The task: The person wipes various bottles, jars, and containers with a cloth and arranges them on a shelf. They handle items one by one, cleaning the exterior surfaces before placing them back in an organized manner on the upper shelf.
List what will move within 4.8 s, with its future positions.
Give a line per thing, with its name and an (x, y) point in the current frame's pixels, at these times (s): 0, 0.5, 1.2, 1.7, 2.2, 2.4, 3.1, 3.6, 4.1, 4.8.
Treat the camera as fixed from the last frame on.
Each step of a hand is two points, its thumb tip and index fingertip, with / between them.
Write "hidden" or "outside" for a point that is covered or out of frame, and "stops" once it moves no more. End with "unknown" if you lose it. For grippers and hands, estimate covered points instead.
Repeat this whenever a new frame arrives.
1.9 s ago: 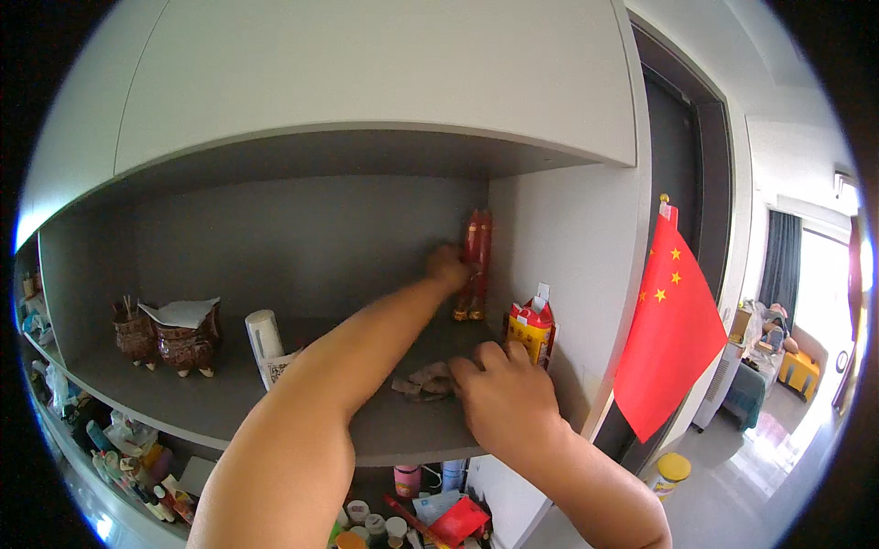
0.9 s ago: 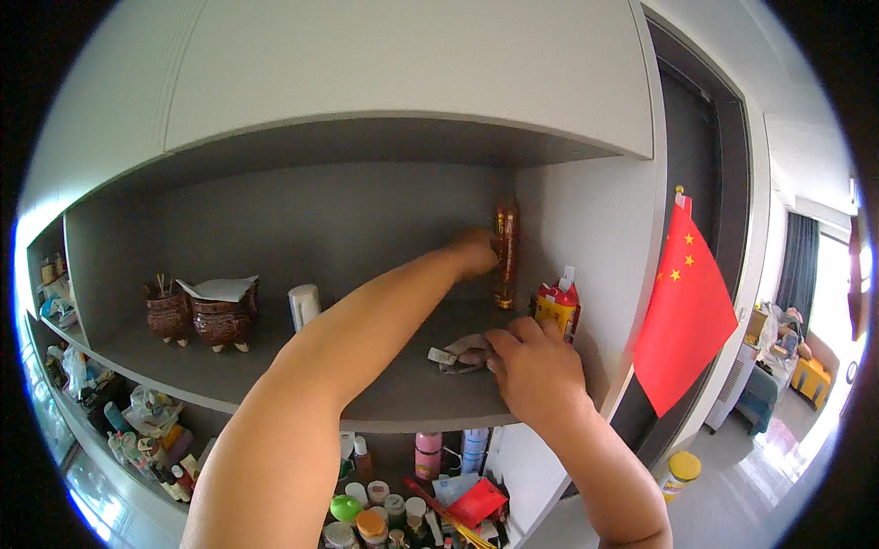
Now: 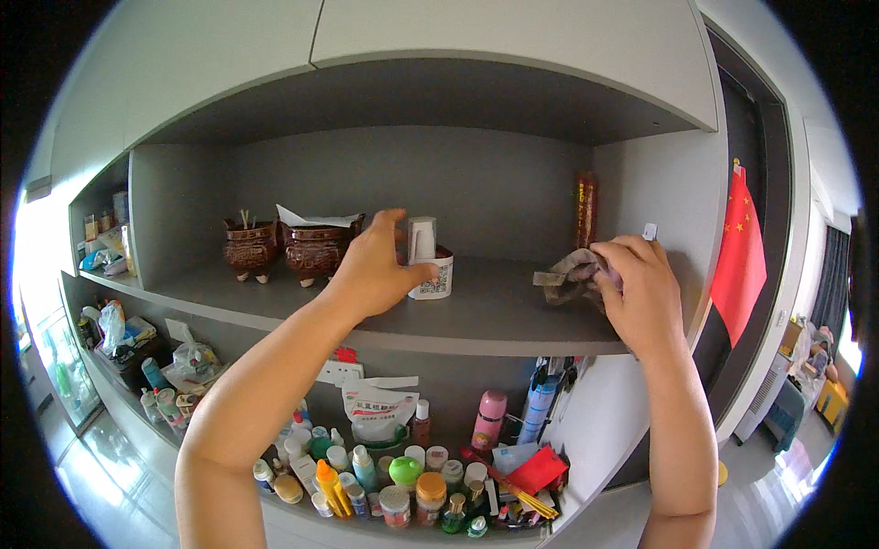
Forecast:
pink-grey cleaning cloth: (577, 277) (611, 271) (540, 420) (583, 508) (532, 522) outside (538, 497) (546, 487) (504, 460) (471, 511)
white cylindrical bottle: (422, 242) (427, 245) (496, 371) (466, 442) (483, 467) (472, 478) (494, 482) (481, 472) (476, 461) (460, 446)
paper slip with QR code: (433, 280) (436, 280) (538, 358) (495, 479) (479, 505) (489, 542) hidden hidden hidden hidden
left hand: (426, 270)/(395, 215) (434, 274)/(422, 258) (503, 409)/(508, 381) (455, 453)/(487, 440) (472, 477)/(501, 468) (468, 483)/(487, 469) (500, 502)/(498, 469) (479, 493)/(482, 456) (451, 436)/(493, 455) (437, 433)/(469, 434)
right hand: (608, 276)/(601, 248) (633, 261)/(637, 234) (530, 410)/(529, 382) (598, 484)/(593, 454) (533, 521)/(527, 501) outside/(547, 538) (531, 491)/(531, 448) (549, 451)/(538, 442) (508, 469)/(500, 438) (474, 527)/(469, 511)

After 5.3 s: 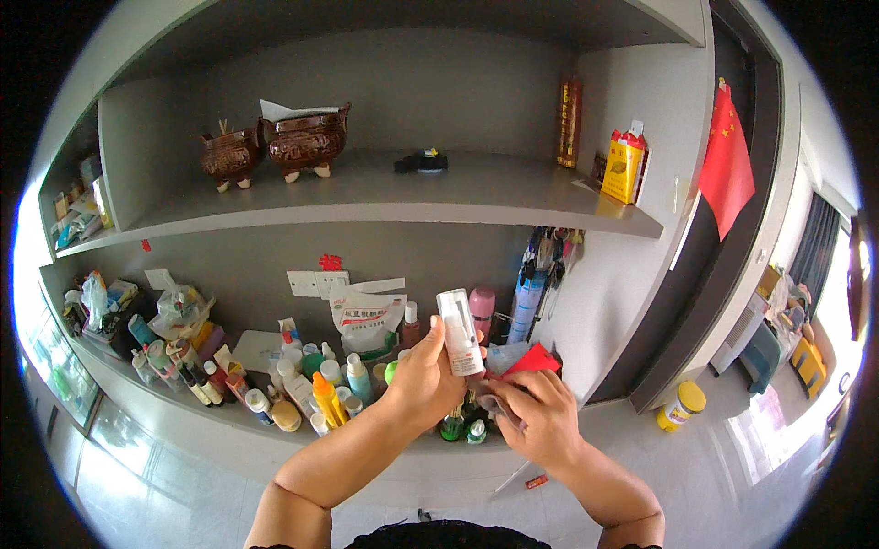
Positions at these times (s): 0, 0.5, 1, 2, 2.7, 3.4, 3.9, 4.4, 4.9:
pink-grey cleaning cloth: (500, 404) (533, 370) (541, 383) (568, 385) (520, 373) (554, 402) (544, 419) (548, 475) (568, 500)
white cylindrical bottle: (460, 332) (479, 336) (583, 157) (649, 182) stops
small black gadget with blue cap: (422, 162) (422, 162) (422, 162) (422, 162) (434, 162) (491, 380) (513, 399) (490, 458) (510, 444)
left hand: (446, 322)/(473, 323) (456, 318)/(495, 317) (580, 144)/(559, 133) (629, 187)/(628, 154) (420, 171)/(421, 151) (490, 390)/(499, 387) (486, 397)/(508, 379) (478, 460)/(479, 448) (538, 419)/(537, 414)
right hand: (502, 410)/(497, 384) (538, 373)/(536, 345) (552, 389)/(548, 361) (563, 394)/(568, 365) (526, 380)/(527, 345) (560, 396)/(558, 374) (548, 410)/(543, 387) (555, 459)/(553, 454) (576, 488)/(573, 486)

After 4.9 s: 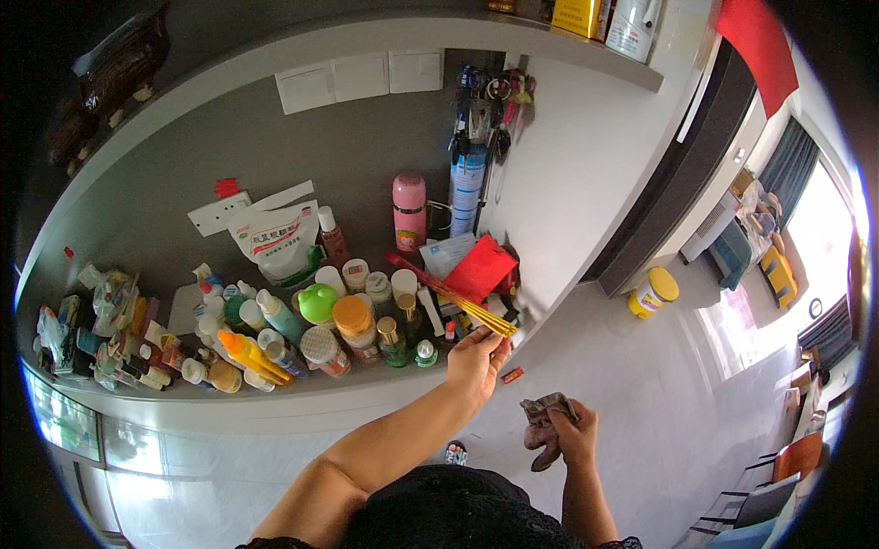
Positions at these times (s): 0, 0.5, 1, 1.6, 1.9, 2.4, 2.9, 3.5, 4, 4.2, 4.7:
pink-grey cleaning cloth: (545, 425) (545, 411) (525, 396) (401, 439) (324, 449) (334, 462) (291, 479) (331, 466) (323, 466) (332, 449) (377, 449)
small black gadget with blue cap: (468, 366) (488, 346) hidden hidden hidden hidden hidden hidden hidden hidden hidden
left hand: (498, 332)/(496, 325) (501, 348)/(478, 336) (475, 370)/(455, 367) (353, 427)/(352, 408) (305, 442)/(312, 429) (319, 482)/(337, 439) (289, 445)/(302, 432) (264, 417)/(334, 424) (301, 444)/(334, 425) (308, 451)/(351, 441) (356, 497)/(384, 472)
right hand: (553, 412)/(549, 408) (551, 396)/(547, 392) (529, 380)/(521, 376) (415, 395)/(395, 401) (353, 427)/(340, 422) (328, 423)/(316, 426) (258, 475)/(262, 473) (360, 459)/(363, 439) (322, 470)/(320, 446) (311, 504)/(328, 443) (412, 420)/(382, 416)

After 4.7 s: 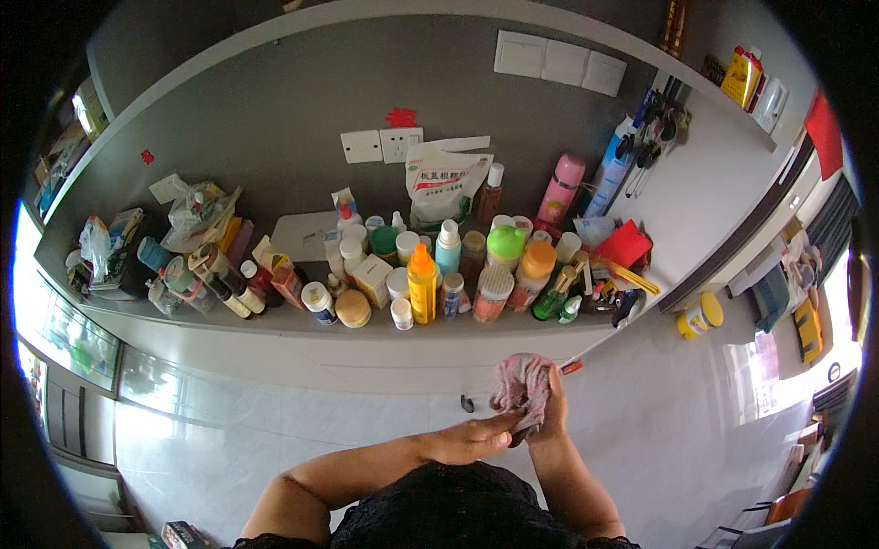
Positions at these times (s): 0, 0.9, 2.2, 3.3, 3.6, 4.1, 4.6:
pink-grey cleaning cloth: (523, 391) (553, 400) (532, 360) (528, 407) (514, 350) (506, 386) (530, 391)
clear jar with orange label: (492, 294) (505, 331) (486, 395) (451, 352) (473, 351) (440, 361) (470, 403)
left hand: (508, 436)/(519, 417) (514, 352)/(487, 320) (480, 388)/(498, 379) (421, 345)/(455, 333) (444, 343)/(467, 335) (428, 366)/(450, 348) (464, 399)/(486, 387)
right hand: (560, 364)/(527, 361) (598, 379)/(566, 367) (547, 350)/(533, 336) (521, 393)/(517, 369) (515, 342)/(512, 324) (513, 371)/(506, 371) (533, 363)/(519, 371)

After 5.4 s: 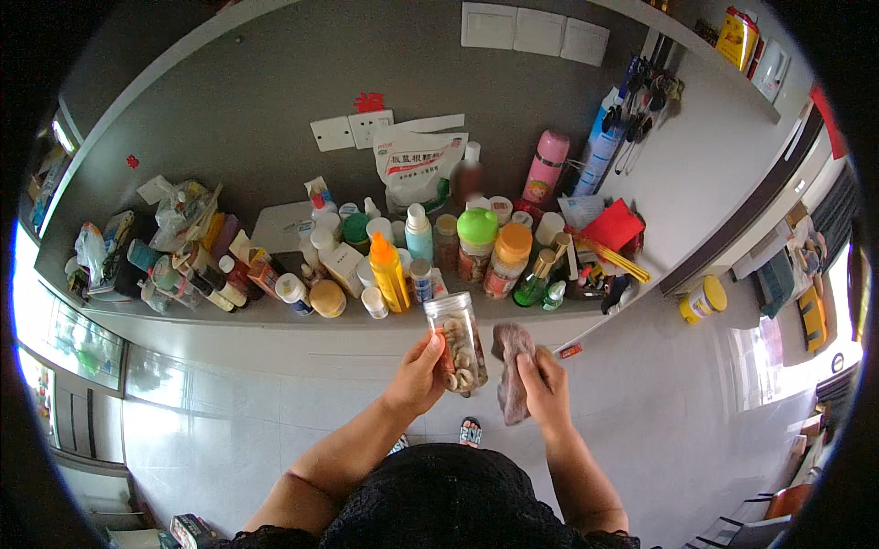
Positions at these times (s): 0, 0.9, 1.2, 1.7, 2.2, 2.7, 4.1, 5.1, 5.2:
pink-grey cleaning cloth: (512, 371) (530, 390) (532, 395) (493, 371) (405, 369) (138, 77) outside outside outside
clear jar with orange label: (456, 343) (464, 299) (467, 296) (452, 346) (75, 221) hidden (126, 41) stops
left hand: (437, 332)/(459, 331) (481, 317)/(450, 287) (484, 314)/(452, 285) (461, 385)/(444, 319) (99, 257)/(103, 167) unknown
right hand: (517, 361)/(513, 356) (537, 372)/(538, 378) (541, 378)/(543, 391) (502, 354)/(493, 344) (421, 354)/(417, 339) unknown

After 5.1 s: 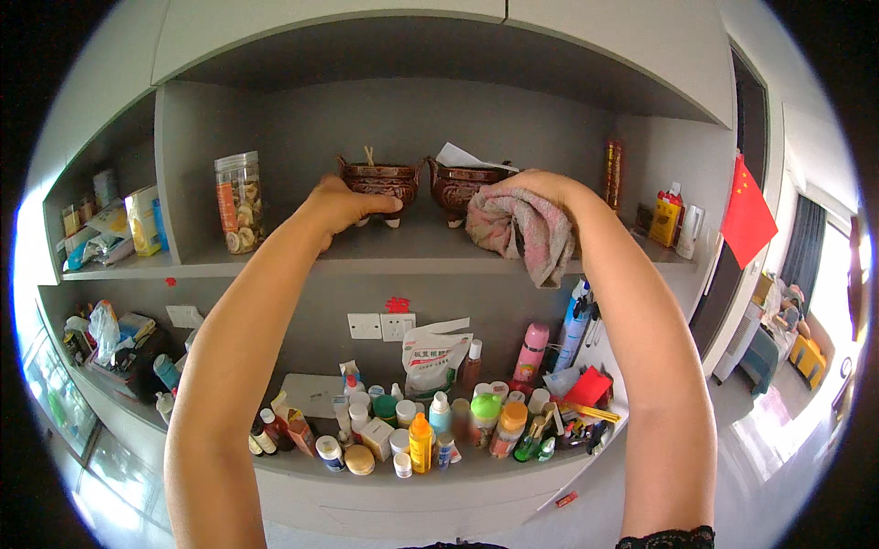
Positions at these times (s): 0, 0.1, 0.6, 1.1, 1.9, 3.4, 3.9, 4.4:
pink-grey cleaning cloth: (522, 231) (524, 229) (520, 234) (509, 236) (585, 238) (634, 246) (646, 263) (645, 270)
small brown incense burner with sticks: (380, 187) (379, 186) (375, 186) (378, 187) (464, 188) (546, 177) stops
large brown ceramic incense burner: (464, 188) (466, 187) (466, 185) (466, 185) (553, 190) (614, 200) (625, 204) (625, 204)
white paper sheet: (470, 158) (470, 158) (470, 158) (470, 158) (470, 158) (470, 158) (604, 178) (644, 157)
left hand: (396, 207)/(376, 197) (394, 208)/(373, 200) (398, 205)/(347, 180) (404, 193)/(388, 192) (489, 198)/(467, 191) (572, 169)/(553, 141) (594, 170)/(595, 164) (634, 150)/(634, 146)
right hand: (480, 192)/(486, 205) (480, 191)/(483, 203) (470, 189)/(473, 207) (450, 196)/(456, 202) (550, 201)/(558, 206) (626, 207)/(628, 216) (646, 217)/(646, 210) (652, 228)/(649, 224)

